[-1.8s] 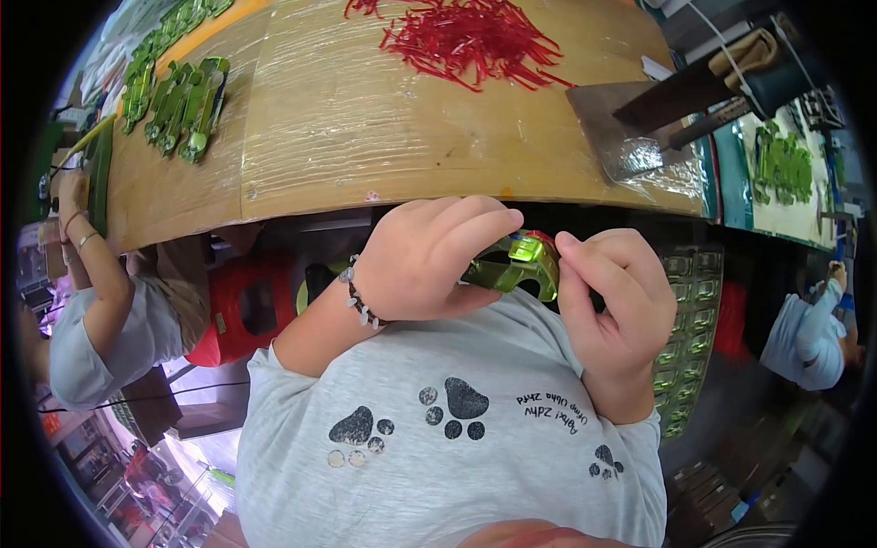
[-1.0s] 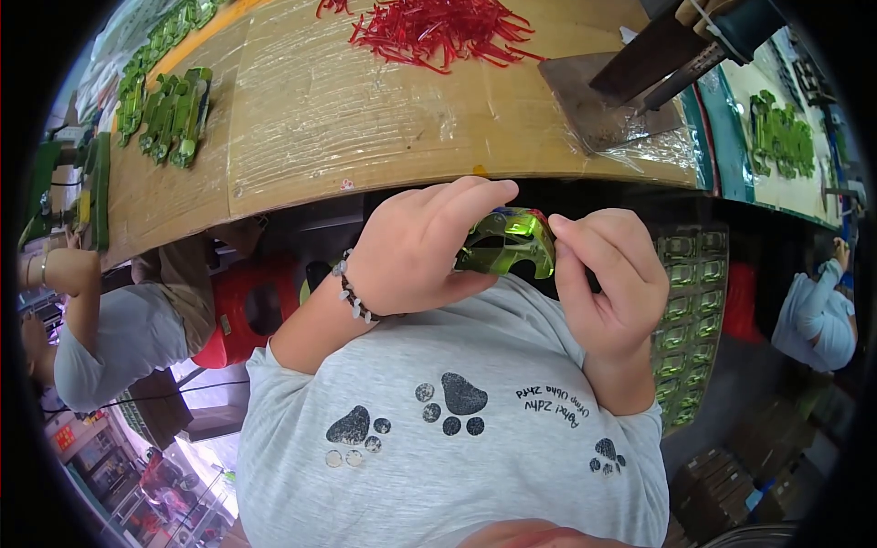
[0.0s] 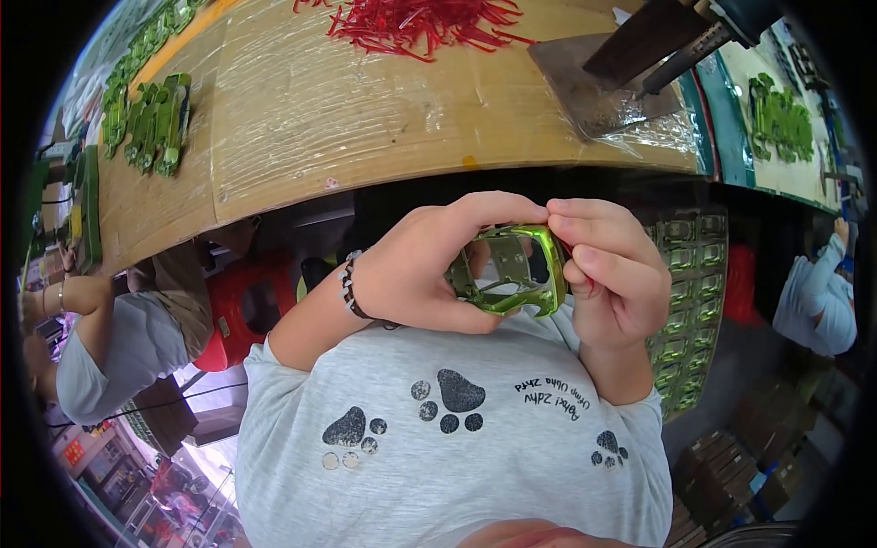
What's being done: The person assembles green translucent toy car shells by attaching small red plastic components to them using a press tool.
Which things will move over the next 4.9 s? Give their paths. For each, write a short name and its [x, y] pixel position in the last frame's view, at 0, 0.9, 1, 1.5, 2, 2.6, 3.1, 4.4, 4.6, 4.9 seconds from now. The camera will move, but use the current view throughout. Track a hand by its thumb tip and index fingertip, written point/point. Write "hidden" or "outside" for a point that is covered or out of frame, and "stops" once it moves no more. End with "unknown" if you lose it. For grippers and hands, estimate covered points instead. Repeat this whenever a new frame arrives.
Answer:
green toy car shell: [507, 269] [548, 212] [568, 220] [658, 184] [663, 164] [648, 157] [652, 158] hidden hidden hidden
green toy car shell: [174, 123] [174, 123] [174, 123] [174, 123] [174, 123] [174, 123] [174, 123] [262, 104] [305, 103] [325, 109]
green toy car shell: [152, 127] [152, 127] [152, 127] [152, 127] [152, 127] [152, 127] [152, 127] [225, 87] [268, 73] [283, 78]
green toy car shell: [137, 122] [137, 122] [137, 122] [137, 122] [137, 122] [137, 122] [137, 122] [192, 80] [225, 67] [249, 57]
left hand: [499, 309]/[536, 209] [575, 253]/[569, 154] [579, 181]/[578, 158] [629, 130]/[625, 108] [620, 116]/[615, 100] [597, 109]/[579, 90] [601, 108]/[585, 89] [216, 95]/[196, 91] [258, 86]/[232, 78] [300, 94]/[250, 70]
right hand: [559, 262]/[578, 248] [509, 289]/[605, 169] [567, 260]/[613, 159] [735, 205]/[641, 122] [742, 176]/[666, 133] [726, 156]/[612, 108] [728, 156]/[630, 115] [582, 211]/[583, 208] [455, 115]/[447, 90] [440, 69]/[447, 58]

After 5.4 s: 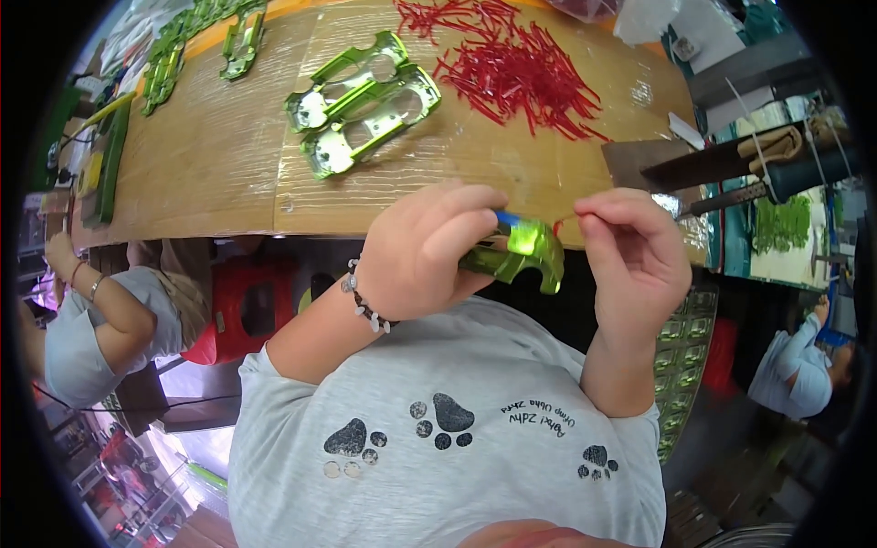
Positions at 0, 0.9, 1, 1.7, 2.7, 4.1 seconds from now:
green toy car shell: [510, 249] [620, 311] [621, 311] [678, 332] [663, 325] [687, 313]
small red plastic strip: [566, 219] [608, 276] [609, 276] hidden hidden hidden
left hand: [494, 262]/[502, 202] [538, 279]/[591, 252] [538, 278]/[591, 251] [586, 352]/[634, 282] [564, 315]/[628, 279] [639, 285]/[646, 251]
right hand: [579, 224]/[599, 208] [621, 299]/[633, 288] [623, 298]/[633, 287] [626, 346]/[649, 311] [636, 318]/[643, 283] [672, 281]/[663, 251]

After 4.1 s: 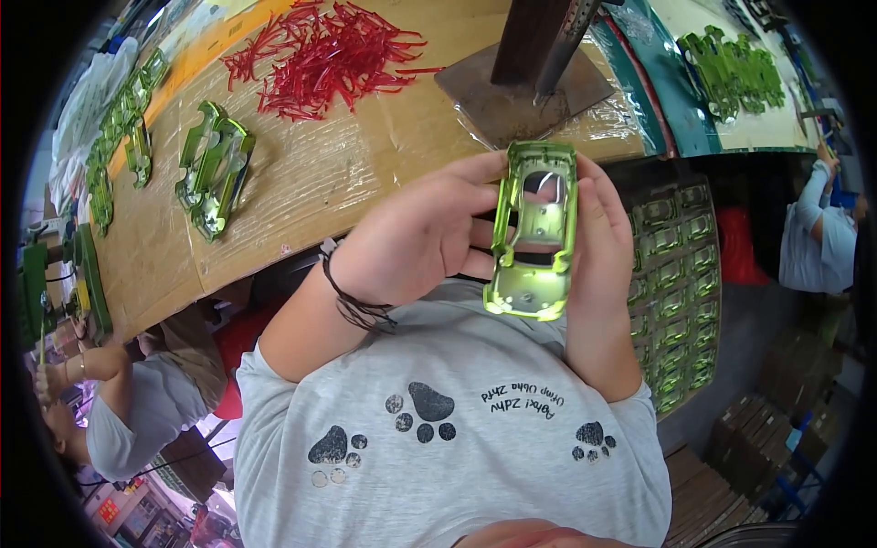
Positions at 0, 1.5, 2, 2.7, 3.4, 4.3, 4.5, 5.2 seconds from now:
green toy car shell: [532, 230] [552, 174] [632, 205] hidden hidden hidden hidden hidden
green toy car shell: [223, 181] [223, 181] [223, 181] [234, 187] [243, 208] [326, 257] [336, 250] [385, 271]
small red plastic strip: hidden hidden hidden hidden hidden [379, 117] [379, 127] [388, 235]
left hand: [504, 211]/[531, 164] [484, 142]/[493, 110] [417, 256]/[435, 233] [257, 200]/[209, 171] [268, 219]/[206, 201] [371, 290]/[308, 202] [377, 283]/[313, 197] [385, 286]/[367, 226]
right hand: [585, 186]/[564, 154] [609, 131]/[543, 108] [651, 186]/[658, 150] [765, 154]/[779, 153] [332, 151]/[327, 117] [403, 126]/[388, 110] [402, 124]/[385, 112] [423, 230]/[402, 211]

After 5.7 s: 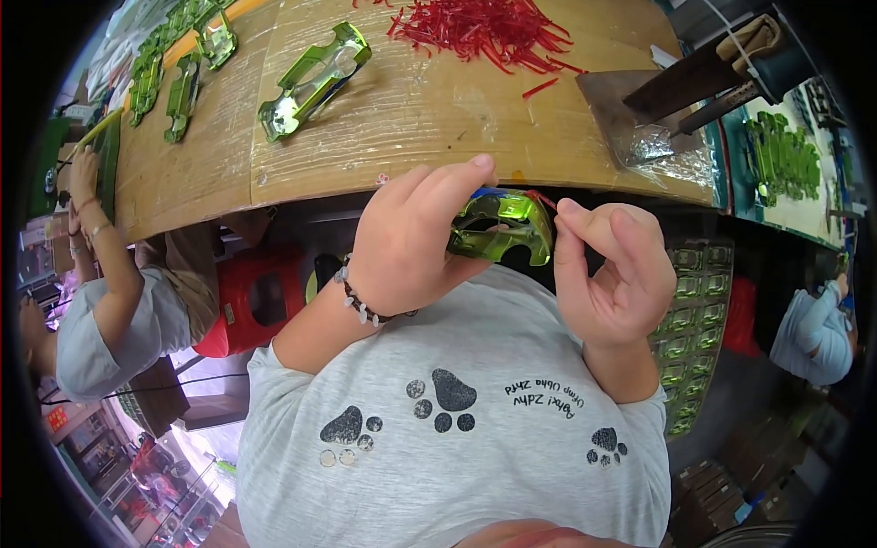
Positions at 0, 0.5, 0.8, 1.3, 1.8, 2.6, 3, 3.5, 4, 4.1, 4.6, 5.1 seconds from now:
green toy car shell: [499, 227] [510, 229] [524, 228] [527, 227] [551, 240] [592, 218] [621, 245] [673, 205] [695, 202] [692, 202] [678, 190] [682, 196]
small red plastic strip: [540, 199] [553, 214] [563, 203] [568, 213] [591, 228] hidden hidden hidden hidden hidden hidden hidden
left hand: [481, 245]/[494, 163] [497, 253]/[533, 176] [516, 263]/[554, 180] [524, 266]/[552, 176] [553, 290]/[580, 195] [593, 276]/[592, 174] [629, 216]/[625, 182] [646, 160]/[655, 144] [661, 142]/[673, 146] [660, 142]/[670, 147] [648, 133]/[639, 124] [649, 137]/[641, 130]
right hand: [563, 220]/[610, 205] [567, 249]/[602, 194] [564, 262]/[581, 223] [622, 246]/[627, 223] [618, 270]/[623, 259] [610, 334]/[672, 220] [606, 265]/[658, 184] [733, 235]/[678, 149] [768, 218]/[698, 147] [757, 213]/[694, 149] [734, 205]/[659, 134] [743, 209]/[667, 141]

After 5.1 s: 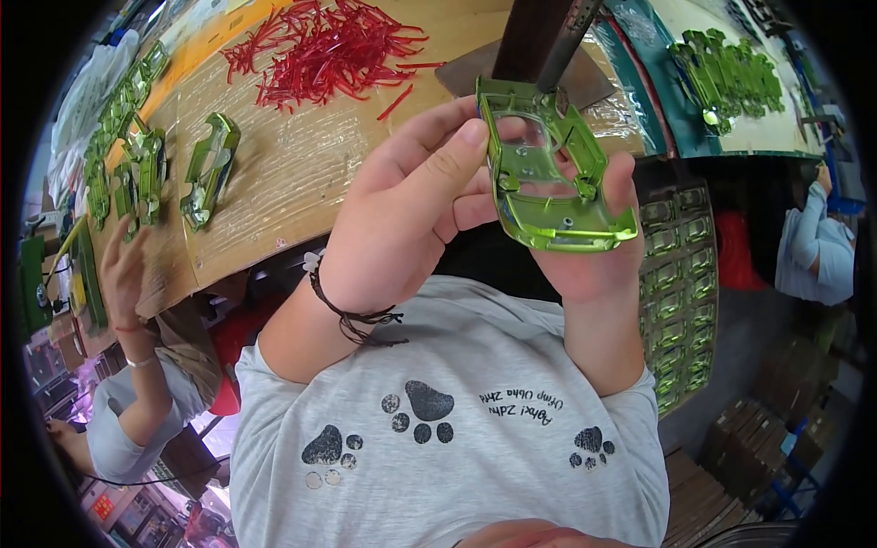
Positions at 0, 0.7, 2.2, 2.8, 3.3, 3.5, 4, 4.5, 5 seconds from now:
green toy car shell: [548, 167] [544, 188] [560, 312] [547, 308] [524, 291] [526, 294] [537, 368] [547, 342] [571, 314]
small red plastic strip: hidden hidden [573, 253] [559, 220] [556, 242] [555, 252] [551, 280] hidden hidden
left hand: [470, 120]/[497, 106] [485, 160]/[500, 125] [502, 392]/[508, 238] [493, 372]/[484, 209] [486, 343]/[466, 186] [486, 344]/[468, 183] [459, 449]/[480, 244] [472, 413]/[494, 209] [529, 345]/[567, 227]
right hand: [645, 153]/[528, 106] [617, 190]/[534, 123] [568, 303]/[575, 254] [551, 319]/[558, 248] [618, 290]/[594, 272] [633, 271]/[616, 268] [627, 319]/[575, 295] [591, 258]/[584, 248] [633, 344]/[582, 239]

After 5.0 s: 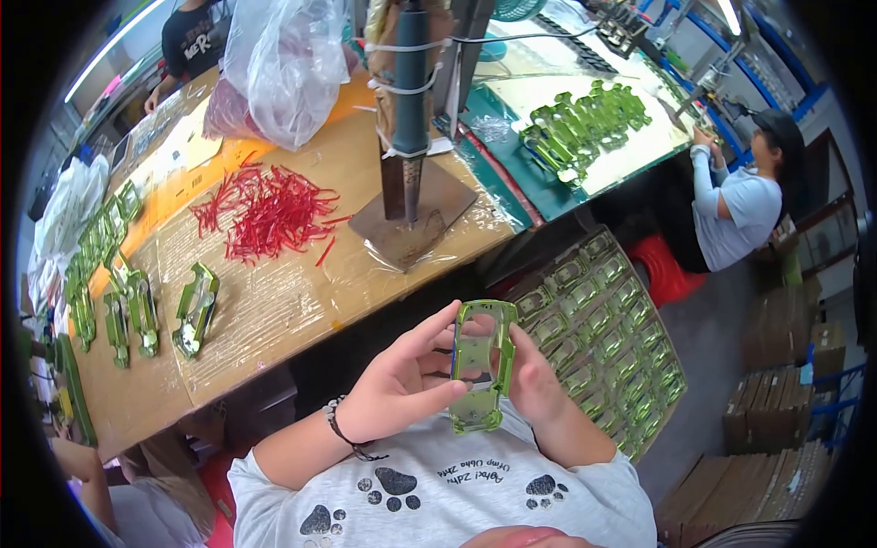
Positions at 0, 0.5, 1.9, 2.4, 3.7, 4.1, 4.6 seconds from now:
green toy car shell: [481, 364] [517, 329] [496, 326] [471, 329] [421, 322] [398, 336] [400, 355]
small red plastic strip: hidden hidden [514, 276] [446, 263] hidden hidden [387, 324]
left hand: [457, 395]/[456, 305] [482, 390]/[458, 257] [482, 311]/[506, 267] [408, 254]/[534, 274] [393, 254]/[466, 263] [368, 258]/[397, 287] [337, 329]/[427, 326]
right hand: [533, 365]/[478, 313] [563, 383]/[490, 304] [462, 379]/[523, 306] [487, 390]/[516, 345] [478, 377]/[464, 360] [433, 402]/[439, 372] [421, 434]/[446, 369]

